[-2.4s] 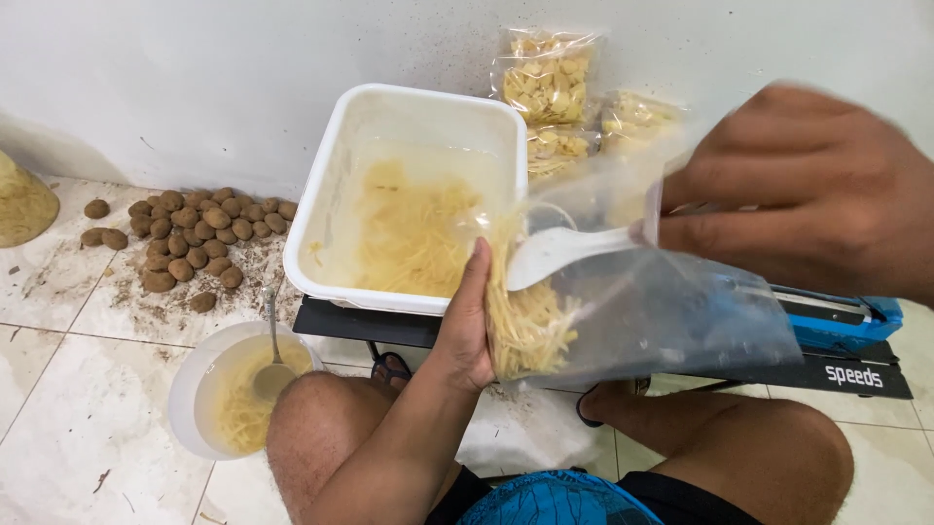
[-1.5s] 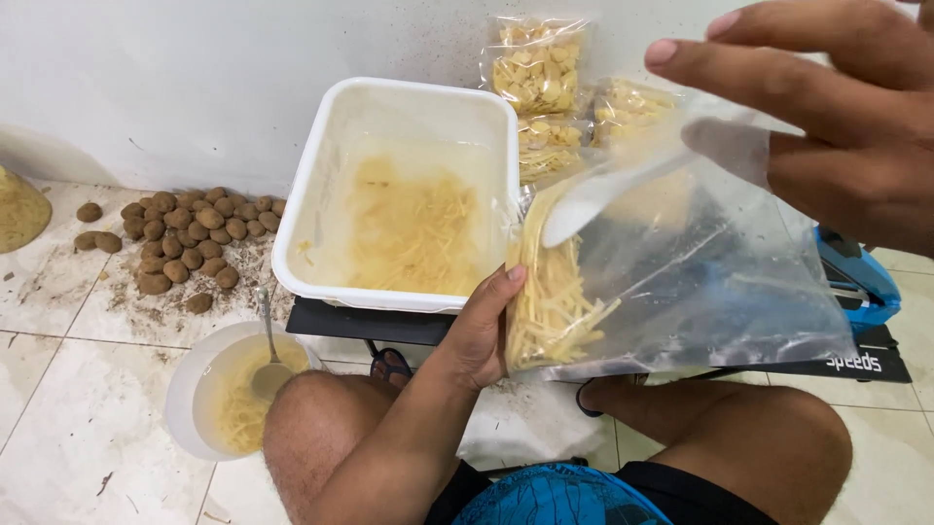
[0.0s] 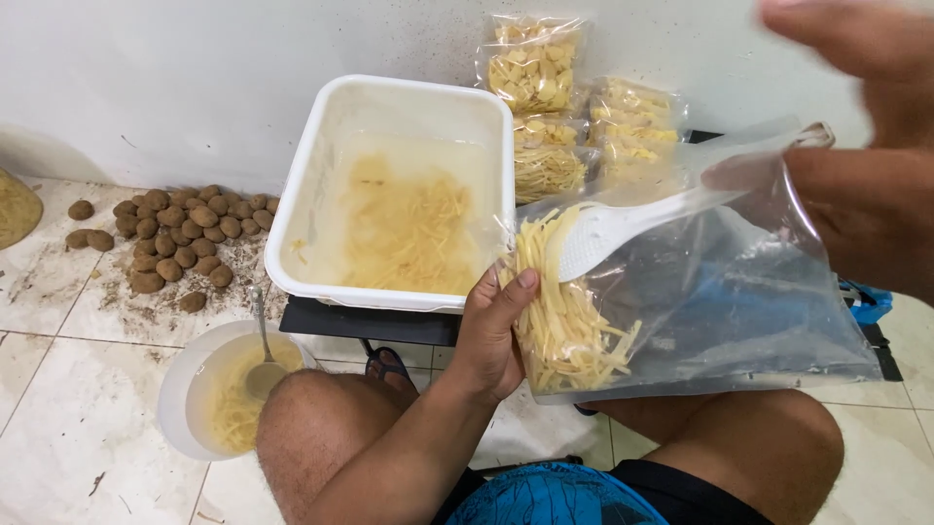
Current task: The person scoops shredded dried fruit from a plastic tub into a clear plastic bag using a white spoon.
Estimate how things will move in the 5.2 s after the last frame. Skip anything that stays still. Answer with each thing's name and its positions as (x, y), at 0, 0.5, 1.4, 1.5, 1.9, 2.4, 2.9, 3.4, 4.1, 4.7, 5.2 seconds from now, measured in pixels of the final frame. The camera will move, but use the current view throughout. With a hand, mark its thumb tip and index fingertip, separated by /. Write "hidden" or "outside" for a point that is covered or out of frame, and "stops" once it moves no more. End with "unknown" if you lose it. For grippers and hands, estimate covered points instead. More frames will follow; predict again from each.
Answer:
clear plastic bag partly filled with yellow strips: (671, 277) (693, 301) (667, 280) (669, 287) (662, 281) (601, 248) (569, 239) (566, 233) (573, 240) (304, 167) (285, 167)
white plastic spoon: (664, 211) (678, 236) (644, 236) (633, 255) (636, 232) (603, 253) (573, 267) (589, 259) (584, 251) (589, 29) (484, 152)
left hand: (531, 280)/(542, 257) (519, 269)/(517, 259) (529, 290)/(551, 260) (535, 294)/(556, 265) (521, 282)/(556, 266) (485, 261)/(536, 246) (462, 246)/(516, 237) (466, 245)/(513, 227) (473, 247)/(523, 241) (251, 230)/(282, 187) (245, 227)/(283, 200)
right hand: (737, 208)/(742, 170) (778, 241)/(780, 225) (803, 290)/(764, 253) (789, 302)/(729, 268) (766, 257)/(745, 233) (716, 219)/(700, 217) (675, 225)/(684, 224) (694, 224)/(669, 218) (691, 221)/(673, 219) (672, 32)/(657, 18) (502, 132)/(507, 137)

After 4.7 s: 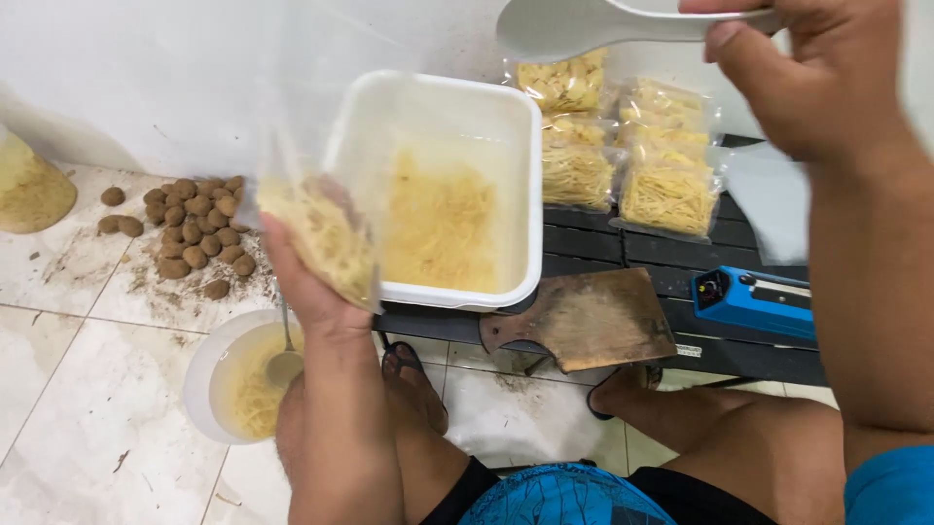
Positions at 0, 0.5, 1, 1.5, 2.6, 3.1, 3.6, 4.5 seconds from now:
clear plastic bag partly filled with yellow strips: (328, 160) (309, 160) (327, 169) (331, 177) (240, 178) (255, 169) (248, 178) (326, 165)
white plastic spoon: (620, 23) (504, 147) (497, 153) (471, 210) (391, 255) (403, 245) (431, 256) (495, 114)
left hand: (276, 221)/(306, 179) (269, 218)/(306, 193) (258, 218)/(303, 190) (259, 222)/(297, 192) (190, 233)/(237, 194) (218, 228)/(248, 201) (238, 229)/(275, 207) (259, 229)/(293, 193)
right hand: (707, 27)/(692, 13) (523, 128)/(527, 132) (534, 119)/(521, 130) (492, 177)/(485, 193) (423, 242)/(415, 254) (440, 229)/(428, 241) (466, 244)/(452, 251) (561, 96)/(539, 101)

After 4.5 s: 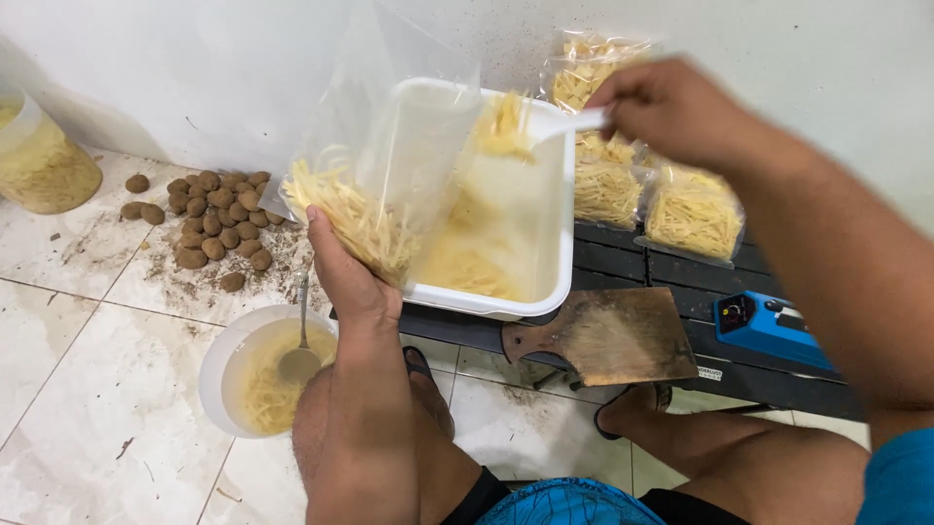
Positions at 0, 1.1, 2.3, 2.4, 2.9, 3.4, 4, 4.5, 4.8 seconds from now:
clear plastic bag partly filled with yellow strips: (379, 163) (450, 196) (565, 232) (565, 225) (584, 248) (601, 239) (537, 203) (328, 164) (254, 142)
white plastic spoon: (547, 127) (531, 124) (563, 183) (592, 194) (598, 256) (579, 206) (524, 220) (531, 125) (439, 205)
left hand: (312, 220)/(343, 188) (377, 205)/(413, 188) (465, 229)/(500, 225) (465, 230)/(501, 225) (479, 237)/(511, 230) (497, 250)/(512, 223) (447, 224)/(470, 208) (275, 203)/(301, 163) (227, 202)/(265, 166)
right hand: (615, 115)/(591, 118) (644, 86)/(612, 82) (670, 144)/(643, 151) (716, 136)/(688, 155) (707, 251)/(681, 246) (687, 203)/(683, 201) (611, 179)/(630, 194) (590, 119)/(584, 112) (487, 192)/(480, 196)

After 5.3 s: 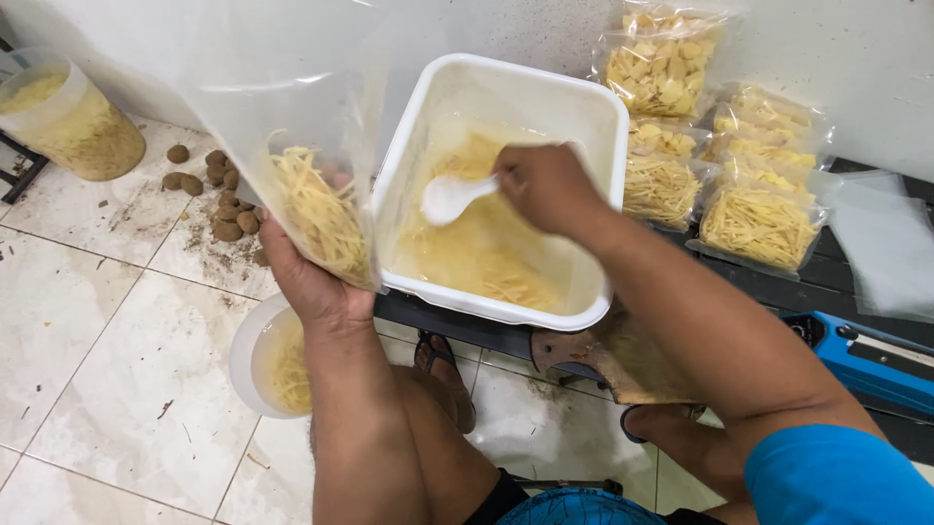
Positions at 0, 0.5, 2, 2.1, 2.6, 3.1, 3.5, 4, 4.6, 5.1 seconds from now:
clear plastic bag partly filled with yellow strips: (299, 153) (331, 143) (328, 156) (329, 155) (320, 147) (314, 145) (319, 148) stops
white plastic spoon: (467, 191) (527, 146) (448, 259) (449, 260) (467, 267) stops
left hand: (265, 197)/(295, 170) (288, 193)/(306, 163) (283, 202)/(310, 168) (284, 203)/(310, 169) (283, 203)/(308, 169) (285, 203)/(308, 170) (288, 200)/(318, 168) stops
right hand: (509, 179)/(502, 181) (568, 158)/(548, 147) (495, 255)/(479, 263) (500, 254)/(484, 263) (518, 264)/(504, 274) (519, 279)/(506, 285) (525, 269)/(509, 280) stops

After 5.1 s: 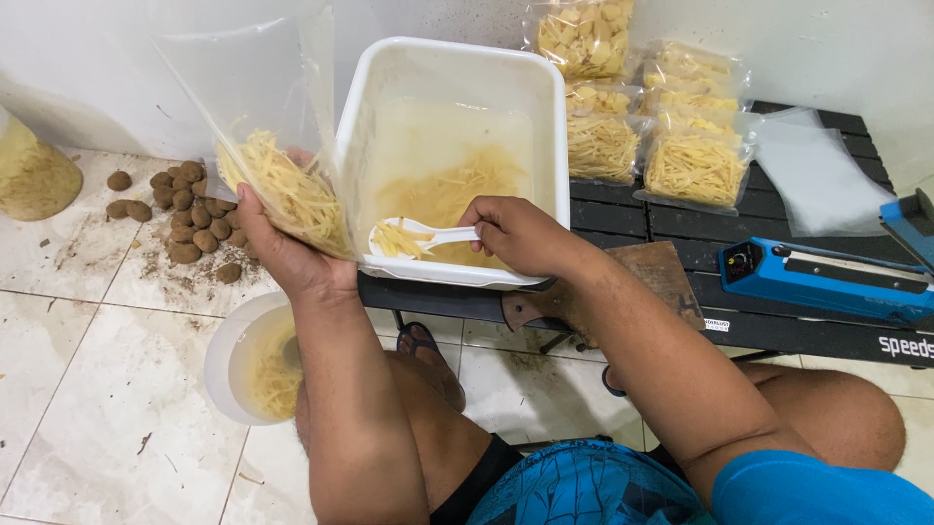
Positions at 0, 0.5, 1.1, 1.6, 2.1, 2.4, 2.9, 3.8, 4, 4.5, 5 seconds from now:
clear plastic bag partly filled with yellow strips: (270, 131) (273, 129) (384, 146) (515, 171) (564, 195) (571, 203) (585, 207) (574, 200) (577, 203) (407, 144) (407, 138)
white plastic spoon: (432, 236) (440, 212) outside (553, 126) (551, 142) (556, 150) (591, 150) (570, 194) (561, 188) outside (601, 99)
left hand: (237, 185)/(266, 155) (238, 187)/(262, 158) (310, 178)/(341, 151) (428, 195)/(469, 173) (469, 204)/(511, 192) (478, 205)/(517, 192) (484, 209)/(515, 202) (476, 206)/(512, 190) (469, 203)/(508, 188) (351, 192)/(402, 172) (348, 192)/(384, 161)
right hand: (485, 224)/(469, 235) (503, 205)/(482, 206) outside (698, 60)/(635, 60) (677, 126)/(611, 108) (659, 148)/(612, 136) (707, 160)/(663, 153) (682, 191)/(634, 176) (674, 170)/(634, 159) outside (638, 109)/(631, 104)

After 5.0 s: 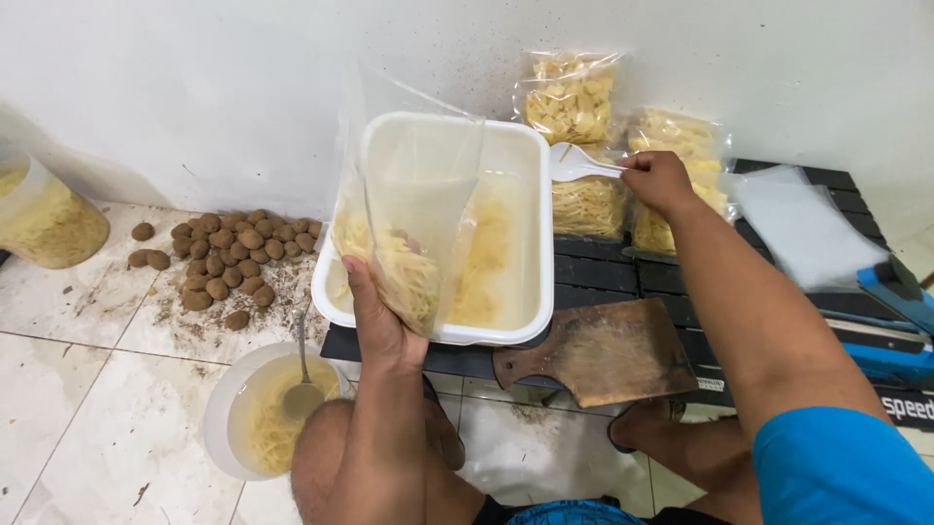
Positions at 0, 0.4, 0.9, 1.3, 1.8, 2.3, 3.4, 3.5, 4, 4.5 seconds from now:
clear plastic bag partly filled with yellow strips: (401, 211) (395, 207) (319, 200) (334, 211) (329, 201) (334, 204) (391, 176) (366, 163) (317, 148) (306, 141)
white plastic spoon: (591, 166) (594, 154) (486, 196) (436, 215) (451, 178) (542, 173) (616, 163) stops
left hand: (344, 263)/(381, 231) (339, 262)/(376, 229) (280, 270)/(317, 238) (286, 270)/(325, 242) (288, 269)/(326, 238) (292, 269)/(323, 240) (349, 191)/(313, 186) (341, 177)/(297, 168) (296, 151)/(257, 135) (278, 138)/(236, 111)
right hand: (627, 176)/(621, 170) (630, 170)/(627, 166) (530, 184)/(522, 177) (464, 207)/(462, 206) (489, 164)/(478, 164) (590, 157)/(583, 156) (505, 252)/(500, 234) (499, 275)/(492, 261) (495, 311)/(497, 314) (500, 312)/(504, 318)

